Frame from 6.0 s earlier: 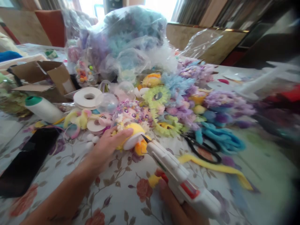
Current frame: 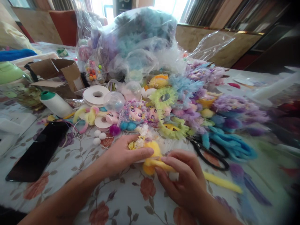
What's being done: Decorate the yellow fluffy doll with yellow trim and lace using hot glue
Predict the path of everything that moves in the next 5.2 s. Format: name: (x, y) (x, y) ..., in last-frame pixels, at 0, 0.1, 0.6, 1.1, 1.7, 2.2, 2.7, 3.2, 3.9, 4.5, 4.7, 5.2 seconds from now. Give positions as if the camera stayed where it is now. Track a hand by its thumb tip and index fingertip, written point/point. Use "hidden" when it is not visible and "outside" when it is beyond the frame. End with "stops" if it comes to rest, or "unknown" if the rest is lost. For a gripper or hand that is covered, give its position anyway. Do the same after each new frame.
yellow fuzzy trim strip: (206, 177) (209, 177) (216, 178) (216, 178) (214, 176) (212, 176) (214, 178) (214, 177) (210, 176) (207, 175) (206, 175) (208, 176)
left hand: (151, 148)/(144, 141) (153, 148)/(144, 142) (152, 148)/(143, 140) (156, 149)/(145, 150) (157, 152)/(146, 150) (157, 153)/(147, 149) (155, 151)/(146, 147) (156, 152)/(139, 152) (159, 154)/(141, 153) (159, 154)/(137, 153) (159, 154)/(138, 155) (158, 150)/(140, 153)
right hand: (162, 162)/(161, 160) (163, 162)/(164, 158) (165, 162)/(166, 164) (166, 162)/(166, 163) (166, 162)/(167, 164) (165, 161)/(167, 165) (166, 156)/(167, 157) (167, 164)/(163, 166) (165, 169)/(159, 168) (166, 166)/(160, 166) (164, 163)/(159, 165) (161, 166)/(158, 167)

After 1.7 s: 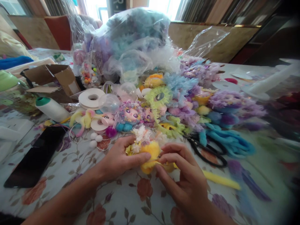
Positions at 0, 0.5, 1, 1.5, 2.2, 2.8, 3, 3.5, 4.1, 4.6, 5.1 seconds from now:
yellow fuzzy trim strip: (205, 174) (204, 174) (206, 176) (205, 175) (202, 174) (199, 173) (198, 173) (200, 174) (198, 173) (197, 173) (203, 175)
left hand: (150, 152)/(142, 151) (151, 153)/(142, 150) (148, 151)/(141, 147) (150, 152)/(134, 153) (152, 154)/(135, 154) (153, 154)/(132, 154) (153, 154)/(132, 156) (151, 150)/(135, 154) (152, 151)/(134, 155) (152, 151)/(135, 156) (144, 145)/(141, 139)
right hand: (159, 162)/(160, 164) (159, 161)/(160, 165) (160, 156)/(160, 157) (161, 164)/(157, 166) (159, 169)/(153, 168) (160, 166)/(153, 166) (158, 163)/(153, 165) (155, 166)/(152, 167) (155, 167)/(151, 165) (155, 165)/(152, 166) (156, 156)/(163, 141)

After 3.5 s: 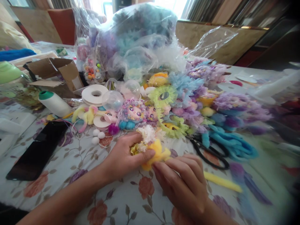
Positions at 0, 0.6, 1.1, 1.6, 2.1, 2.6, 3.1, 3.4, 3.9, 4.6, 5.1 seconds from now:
yellow fluffy doll: (151, 149) (152, 149) (151, 150) (151, 147) (151, 150) (152, 150) (152, 150) (153, 150) (152, 149) (153, 150) (158, 156)
left hand: (156, 149)/(139, 152) (157, 151)/(137, 153) (156, 150)/(139, 154) (148, 144)/(144, 138) (157, 156)/(151, 146) (154, 164)/(149, 149) (156, 163)/(149, 147) (156, 163)/(149, 146) (152, 158)/(147, 145) (149, 147)/(148, 138) (159, 169)/(154, 125)
right hand: (159, 165)/(156, 166) (159, 166)/(154, 164) (159, 164)/(155, 165) (160, 155)/(169, 141) (161, 158)/(162, 148) (162, 162)/(164, 150) (159, 159)/(164, 144) (160, 158)/(162, 145) (159, 159)/(161, 145) (158, 159)/(162, 143) (155, 160)/(163, 144)

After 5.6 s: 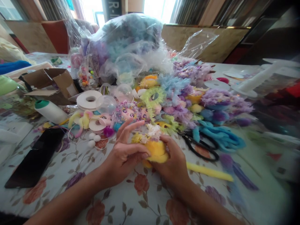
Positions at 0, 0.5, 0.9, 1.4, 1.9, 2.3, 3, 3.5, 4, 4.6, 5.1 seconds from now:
yellow fluffy doll: (153, 148) (161, 139) (161, 138) (159, 132) (158, 133) (156, 138) (155, 139) stops
yellow fuzzy trim strip: (192, 167) (200, 172) (199, 172) (198, 165) (196, 164) stops
left hand: (144, 151)/(149, 156) (125, 128)/(127, 137) (142, 143)/(140, 146) (146, 132)/(141, 148) (152, 148)/(158, 145) (151, 145)/(153, 145) (149, 147)/(155, 147) (149, 149)/(155, 149) (150, 150)/(155, 149) (149, 149)/(155, 151) (150, 149)/(154, 148)
right hand: (149, 151)/(157, 139) (157, 144)/(169, 131) (155, 142)/(167, 129) (152, 136)/(164, 124) (154, 137)/(163, 126) (151, 141)/(160, 129) (151, 142)/(160, 130) (151, 142)/(160, 132) stops

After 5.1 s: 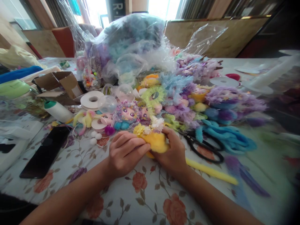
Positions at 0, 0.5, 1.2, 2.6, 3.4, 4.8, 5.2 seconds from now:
yellow fluffy doll: (153, 139) (154, 140) (152, 139) (155, 132) (147, 135) (141, 137) (141, 139)
left hand: (146, 147)/(150, 147) (145, 147)/(149, 150) (146, 148)/(150, 149) (149, 142)/(138, 123) (146, 143)/(140, 123) (144, 148)/(144, 130) (144, 151)/(141, 131)
right hand: (149, 142)/(157, 131) (150, 143)/(159, 133) (148, 143)/(157, 132) (149, 137)/(161, 127) (148, 143)/(152, 126) (149, 154)/(144, 157) (149, 153)/(147, 155)

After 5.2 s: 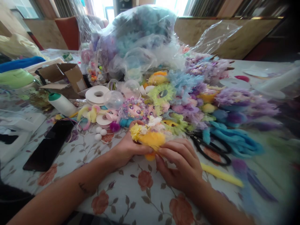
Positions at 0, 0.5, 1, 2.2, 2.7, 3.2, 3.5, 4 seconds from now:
yellow fluffy doll: (150, 137) (149, 138) (151, 139) (149, 138) (151, 134) (147, 131) (144, 129) (142, 129)
yellow fuzzy trim strip: (203, 167) (203, 168) (201, 168) (201, 167) (204, 168) (198, 166) (199, 167) (176, 156)
left hand: (154, 150)/(149, 129) (155, 151)/(143, 127) (156, 152)/(147, 129) (153, 148)/(148, 123) (147, 132)/(144, 114) (142, 123)/(143, 122) (140, 121)/(142, 121) (140, 122)/(138, 121)
right hand: (159, 152)/(158, 154) (157, 147)/(158, 149) (156, 144)/(157, 147) (156, 146)/(157, 143) (160, 143)/(162, 140) (158, 147)/(154, 147) (157, 147)/(156, 145) (202, 136)/(204, 131)

